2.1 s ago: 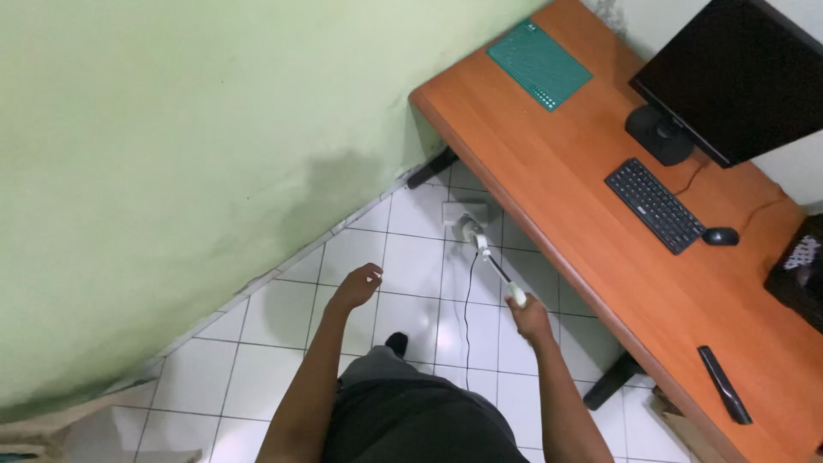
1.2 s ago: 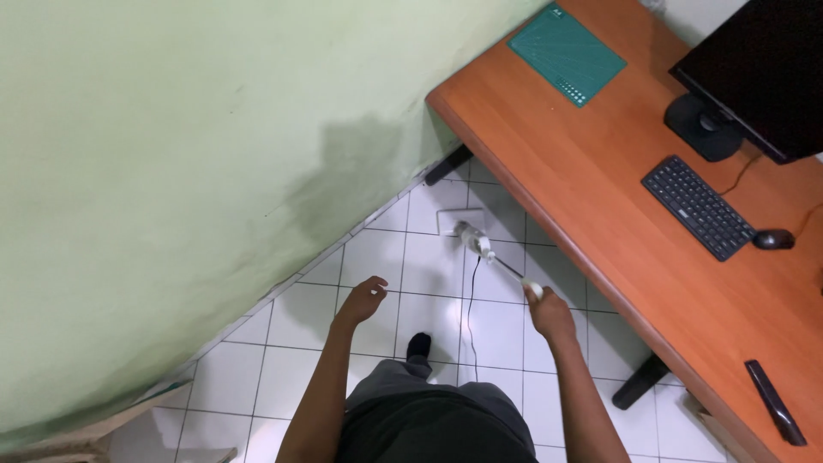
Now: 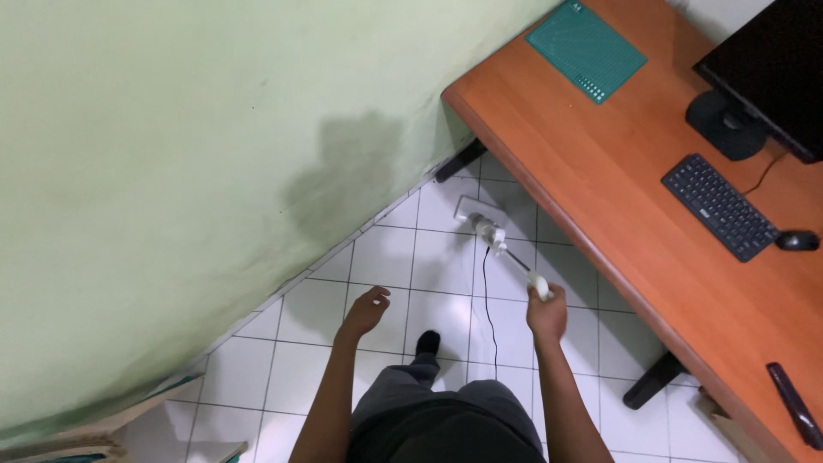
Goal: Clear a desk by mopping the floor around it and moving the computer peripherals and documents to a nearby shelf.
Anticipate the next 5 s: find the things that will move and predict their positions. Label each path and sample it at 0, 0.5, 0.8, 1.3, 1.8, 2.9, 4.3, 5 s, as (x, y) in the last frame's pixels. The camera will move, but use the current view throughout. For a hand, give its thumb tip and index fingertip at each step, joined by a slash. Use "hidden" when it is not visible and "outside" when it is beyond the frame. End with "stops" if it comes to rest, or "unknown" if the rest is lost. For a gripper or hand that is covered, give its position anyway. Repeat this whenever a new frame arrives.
white corded stick vacuum: (498, 240) (498, 212) (487, 226) (462, 245) (456, 239) (551, 430) outside (627, 406)
left hand: (387, 301)/(387, 295) (378, 317)/(379, 311) (375, 316)/(375, 309) (382, 307)/(383, 300) (382, 318)/(382, 310) (444, 457)/(443, 445) outside/(495, 452) outside/(460, 455)
right hand: (531, 288)/(548, 290) (502, 244)/(508, 249) (513, 249)/(518, 248) (490, 278)/(500, 275) (495, 282)/(505, 274) outside outside (640, 460)/(640, 446)

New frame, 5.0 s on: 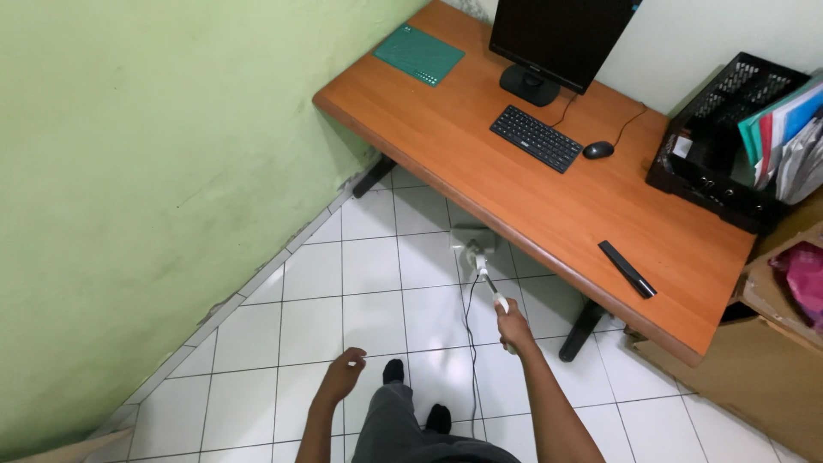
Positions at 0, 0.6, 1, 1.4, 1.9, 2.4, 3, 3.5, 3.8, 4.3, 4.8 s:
white corded stick vacuum: (481, 266) (476, 317) (454, 274) (448, 269) (469, 297) (449, 272) (481, 361) outside (548, 440) (579, 363) (589, 386)
left hand: (364, 361)/(365, 354) (366, 352)/(366, 345) (369, 356)/(369, 350) (350, 355)/(350, 350) (356, 354)/(356, 348) (360, 377)/(359, 369) (354, 414)/(354, 405) outside outside (394, 432)/(394, 423) (433, 399)/(434, 391)
right hand: (497, 302)/(504, 300) (536, 353)/(543, 348) (499, 314)/(504, 310) (491, 314)/(503, 315) (528, 321)/(541, 332) (485, 325)/(495, 335) (532, 410)/(559, 420) outside outside (578, 438)/(590, 436) (618, 451)/(626, 460)

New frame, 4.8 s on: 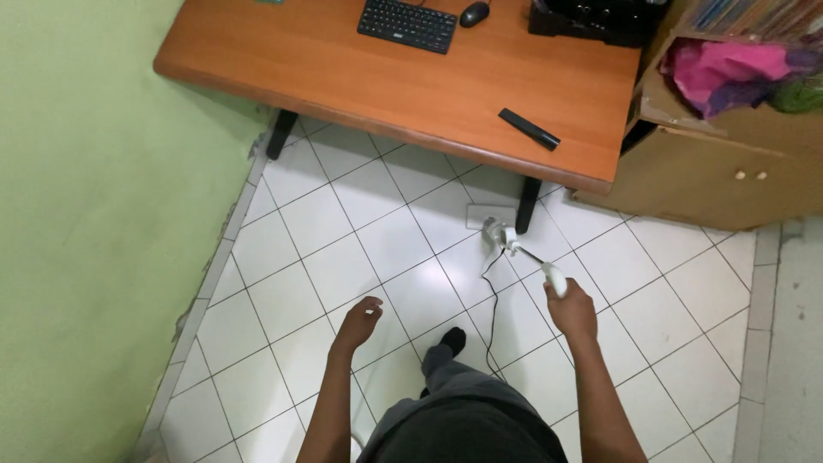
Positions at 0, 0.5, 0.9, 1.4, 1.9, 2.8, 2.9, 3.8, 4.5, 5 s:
white corded stick vacuum: (511, 240) (513, 214) (518, 261) (549, 374) (612, 411) (640, 250) (646, 255) (643, 252) (690, 272) (682, 257)
left hand: (380, 310)/(381, 303) (396, 306)/(396, 298) (391, 323)/(391, 314) (411, 379)/(413, 369) (448, 384)/(450, 374) (530, 319)/(527, 311) (529, 319)/(525, 310) (515, 314)/(513, 307) stops
right hand: (547, 285)/(557, 290) (528, 280)/(538, 280) (546, 317)/(555, 318) (606, 425)/(612, 434) (650, 461)/outside (641, 313)/(639, 332) (654, 313)/(652, 334) (676, 323)/(676, 340) (736, 337)/(735, 360) (706, 336)/(709, 350)

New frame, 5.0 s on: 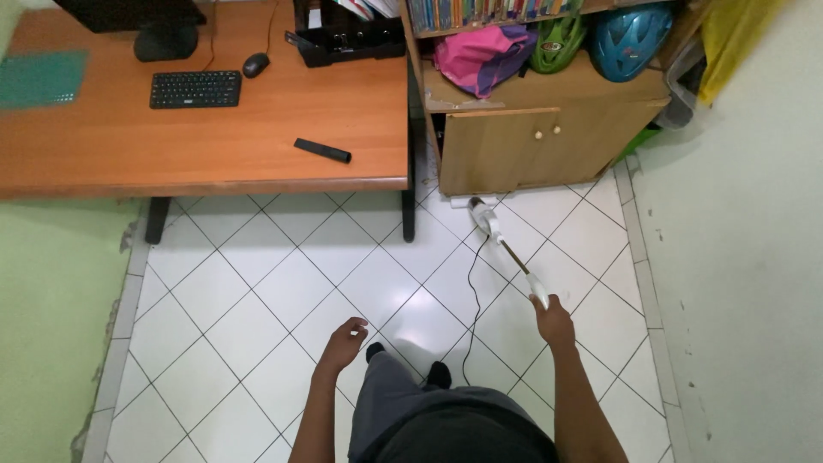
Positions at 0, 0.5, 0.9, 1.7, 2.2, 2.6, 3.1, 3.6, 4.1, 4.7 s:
white corded stick vacuum: (495, 231) (500, 230) (507, 221) (562, 265) (547, 208) (557, 189) (601, 212) (698, 300) (684, 273) (702, 284)
left hand: (366, 330)/(366, 324) (379, 318)/(378, 312) (379, 321)/(380, 315) (422, 288)/(422, 282) (442, 263)/(442, 259) (463, 235)/(463, 232) (497, 260)/(495, 255) (532, 317)/(526, 311) (550, 345)/(542, 336) (548, 343)/(540, 335)
right hand: (530, 295)/(544, 305) (534, 285)/(547, 296) (536, 289)/(544, 298) (609, 322)/(621, 341) (564, 283)/(568, 294) (578, 259)/(579, 277) (658, 267)/(656, 294) (788, 349)/(789, 380) (740, 331)/(737, 348) (775, 329)/(775, 364)

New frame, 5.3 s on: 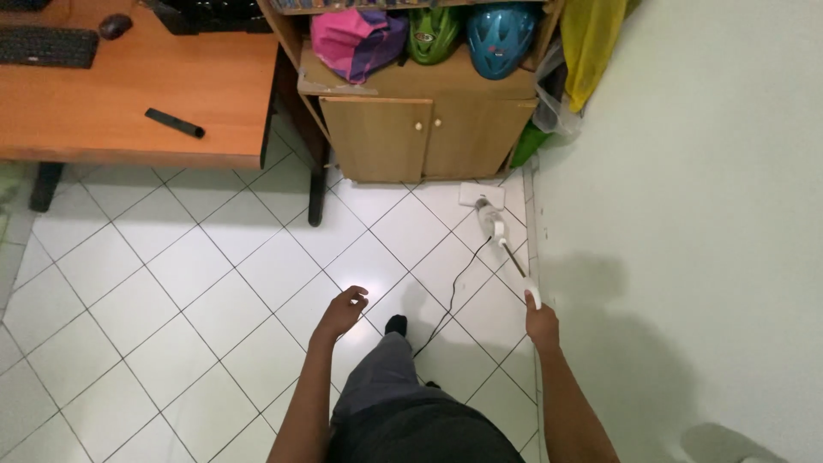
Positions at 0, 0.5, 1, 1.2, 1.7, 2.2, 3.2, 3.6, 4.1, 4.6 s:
white corded stick vacuum: (500, 234) (489, 223) (499, 238) (519, 231) (532, 220) (533, 244) (530, 238) (537, 243) stops
left hand: (366, 300)/(366, 293) (354, 262)/(354, 257) (381, 242)/(383, 238) (392, 247)/(392, 243) (442, 263)/(439, 258) (436, 281)/(435, 276) (449, 276)/(447, 273) (447, 285)/(444, 281) (441, 285)/(437, 281) (444, 282)/(442, 276)
right hand: (526, 291)/(530, 313) (538, 270)/(548, 301) (575, 263)/(602, 270) (605, 240)/(618, 231) (586, 223)/(593, 222) (553, 255)/(557, 253) (522, 241)/(514, 234) (530, 246)/(523, 236) (532, 249)/(527, 246) (528, 248)/(521, 241)

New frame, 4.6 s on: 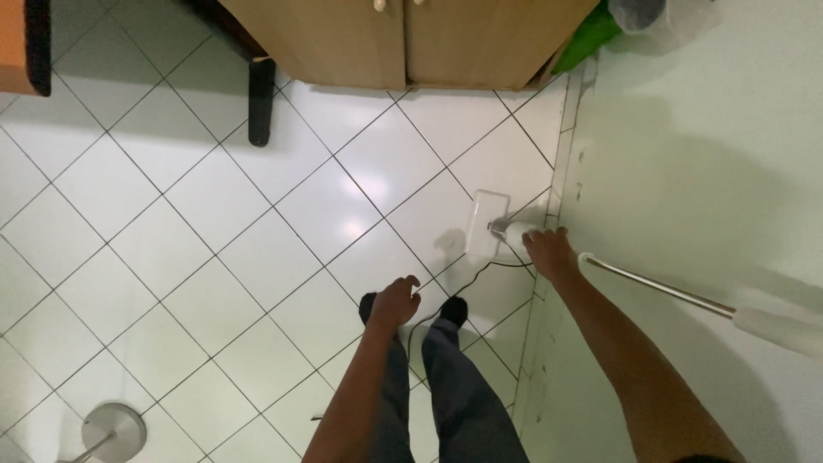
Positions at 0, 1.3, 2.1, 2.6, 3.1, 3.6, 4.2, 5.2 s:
white corded stick vacuum: (547, 244) hidden hidden hidden hidden hidden hidden outside
left hand: (417, 295)/(415, 284) (103, 417)/(88, 397) outside outside outside outside outside outside
right hand: (537, 249)/(529, 237) (252, 293)/(254, 259) outside outside outside outside outside outside

